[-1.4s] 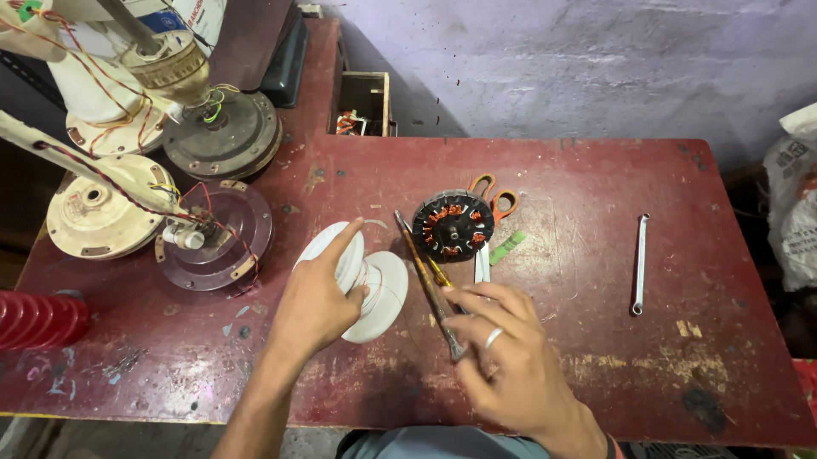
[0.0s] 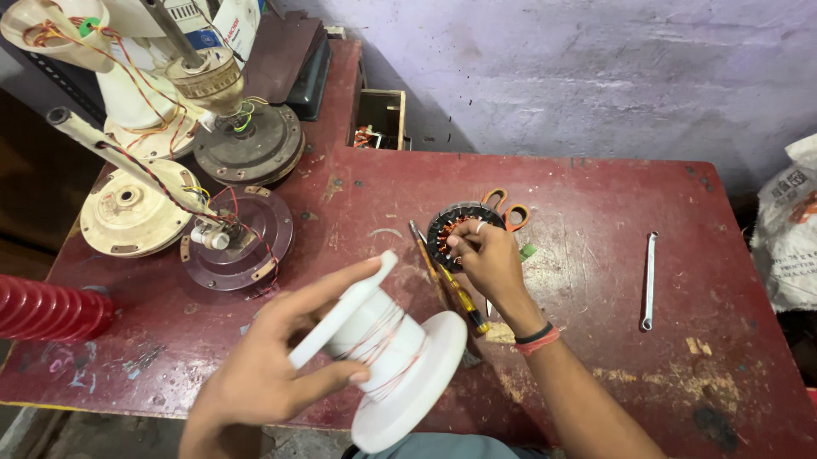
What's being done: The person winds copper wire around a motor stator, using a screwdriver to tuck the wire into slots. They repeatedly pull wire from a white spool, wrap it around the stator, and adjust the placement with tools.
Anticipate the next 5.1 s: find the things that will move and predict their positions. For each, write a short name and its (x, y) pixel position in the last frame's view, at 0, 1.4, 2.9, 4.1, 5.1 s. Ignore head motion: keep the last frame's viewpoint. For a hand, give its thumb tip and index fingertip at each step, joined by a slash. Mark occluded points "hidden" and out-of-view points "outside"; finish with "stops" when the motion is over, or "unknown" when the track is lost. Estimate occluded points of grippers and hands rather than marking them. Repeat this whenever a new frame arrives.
white wire spool: (383, 347) (320, 327) stops
black motor stator with copper coils: (463, 236) (463, 236) (452, 227) stops
thin copper wire strand: (415, 329) hidden hidden (406, 281) (489, 251)
left hand: (361, 378)/(377, 266) (374, 347)/(350, 277) (450, 218)/(447, 200) (448, 219)/(451, 201) (445, 212)/(447, 197)
right hand: (452, 240)/(452, 240) (446, 271)/(447, 265) (456, 215)/(460, 202) (450, 224)/(453, 225) (534, 272)/(534, 272)

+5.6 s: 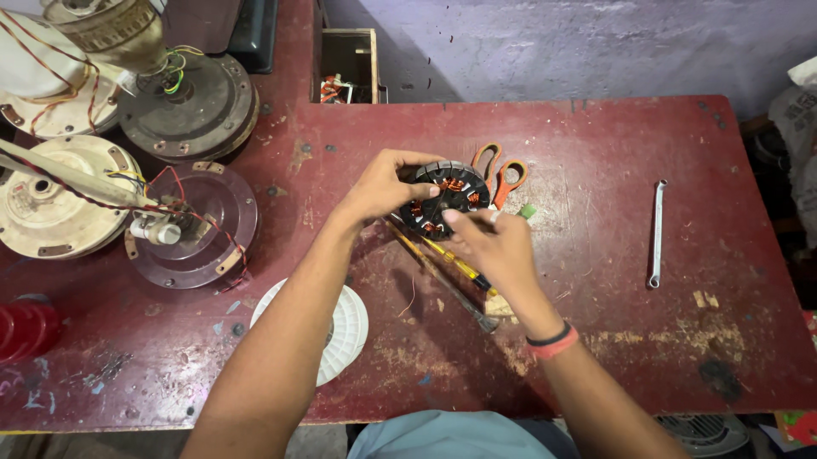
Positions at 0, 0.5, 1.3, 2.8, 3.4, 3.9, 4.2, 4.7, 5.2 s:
thin copper wire strand: (412, 291) (400, 281) (391, 290) (386, 263) hidden hidden hidden hidden hidden
left hand: (435, 194)/(446, 167) (437, 191)/(447, 166) (438, 164)/(445, 159) (427, 164)/(432, 160) (419, 150)/(416, 157) (411, 167)/(413, 168) (411, 252)/(425, 251) (443, 200)/(438, 203) (440, 300)/(443, 294)
right hand: (454, 217)/(454, 230) (440, 190)/(438, 191) (431, 198)/(435, 195) (410, 217)/(413, 212) (420, 212)/(428, 186) (446, 199)/(454, 167) (449, 197)/(456, 168) (456, 199)/(455, 168) (453, 197)/(464, 170)

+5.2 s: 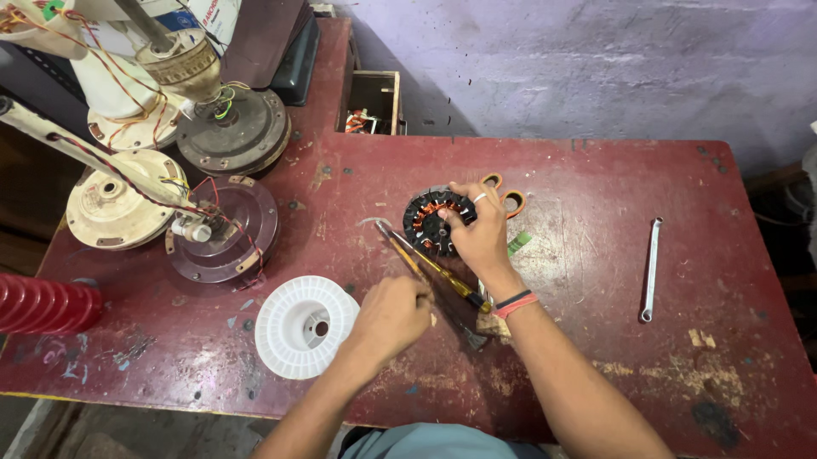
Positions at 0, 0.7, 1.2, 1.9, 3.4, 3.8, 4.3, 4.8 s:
left hand: (423, 300)/(428, 296) (442, 226)/(445, 228) (424, 303)/(427, 305) (450, 230)/(444, 236) (441, 209)/(445, 183) (438, 205)/(448, 183) (426, 211)/(451, 173) (429, 204)/(441, 176)
right hand: (444, 212)/(454, 188) (447, 213)/(457, 187) (443, 212)/(455, 187) (444, 214)/(455, 186) (449, 183)/(448, 177) (447, 199)/(451, 182) (433, 192)/(435, 190) (432, 196)/(435, 194)

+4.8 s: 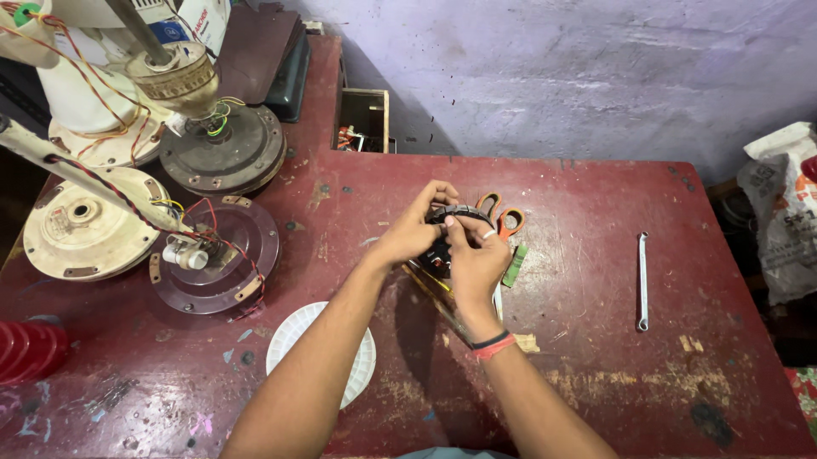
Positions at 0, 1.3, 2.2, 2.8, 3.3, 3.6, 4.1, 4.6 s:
thin copper wire strand: hidden (427, 311) (429, 316) (424, 317) (449, 291) (447, 293) (444, 298) (432, 316)
left hand: (441, 227)/(454, 199) (430, 202)/(446, 205) (435, 237)/(441, 211) (438, 233)/(438, 209) (437, 233)/(448, 211) (445, 226)/(450, 207) (448, 227)/(445, 210) (444, 222)/(445, 214)
right hand: (449, 220)/(451, 217) (436, 238)/(433, 230) (457, 264)/(453, 267) (442, 247)/(437, 240) (453, 345)/(444, 339) (460, 252)/(456, 259) (438, 358)/(441, 361) (437, 243)/(429, 245)

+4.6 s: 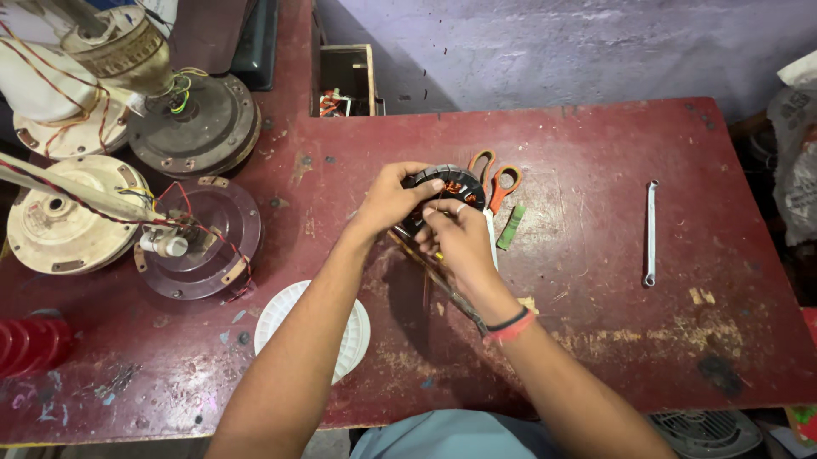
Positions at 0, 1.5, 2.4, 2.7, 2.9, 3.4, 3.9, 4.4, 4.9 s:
yellow-handled screwdriver: (435, 256) (509, 254) (498, 147) (482, 132) (507, 169) (520, 222) (506, 232) (586, 225) (542, 208)
thin copper wire strand: (428, 287) (426, 275) (426, 280) (425, 281) (422, 282) (421, 278) (424, 279) (424, 275) (429, 262)
left hand: (436, 186)/(438, 177) (442, 190)/(439, 166) (437, 195)/(443, 172) (439, 194)/(442, 174) (434, 194)/(439, 172) (439, 190)/(440, 172) (440, 191)/(439, 173) (441, 191)/(439, 172) (443, 190)/(449, 163)
right hand: (428, 210)/(420, 212) (512, 245)/(517, 243) (469, 155)/(480, 150) (462, 147)/(473, 145) (476, 173)/(481, 170) (492, 217)/(504, 203) (480, 224)/(491, 214) (558, 220)/(563, 208) (534, 212)/(548, 202)

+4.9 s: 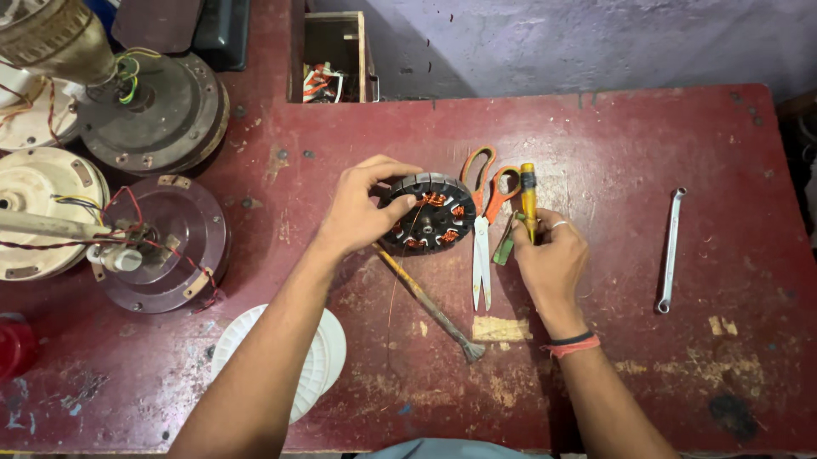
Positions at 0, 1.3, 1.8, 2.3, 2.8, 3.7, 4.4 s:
black motor stator with copper coils: (428, 214) (422, 214) (421, 217) (410, 217) (409, 216) (428, 213) (424, 214)
yellow-handled screwdriver: (530, 217) (509, 238) stops
thin copper wire strand: (396, 280) (396, 296) (407, 310) hidden hidden (400, 324) hidden
left hand: (413, 202)/(419, 172) (414, 198)/(414, 176) (406, 198)/(414, 176) (404, 199)/(418, 176) (405, 202)/(413, 156) (415, 199)/(408, 180) (418, 202)/(418, 178)
right hand: (519, 222)/(536, 210) outside (397, 240)/(409, 244) (415, 183)/(410, 189) (412, 149)/(416, 155) (404, 220)/(406, 217) (419, 206)/(418, 209)

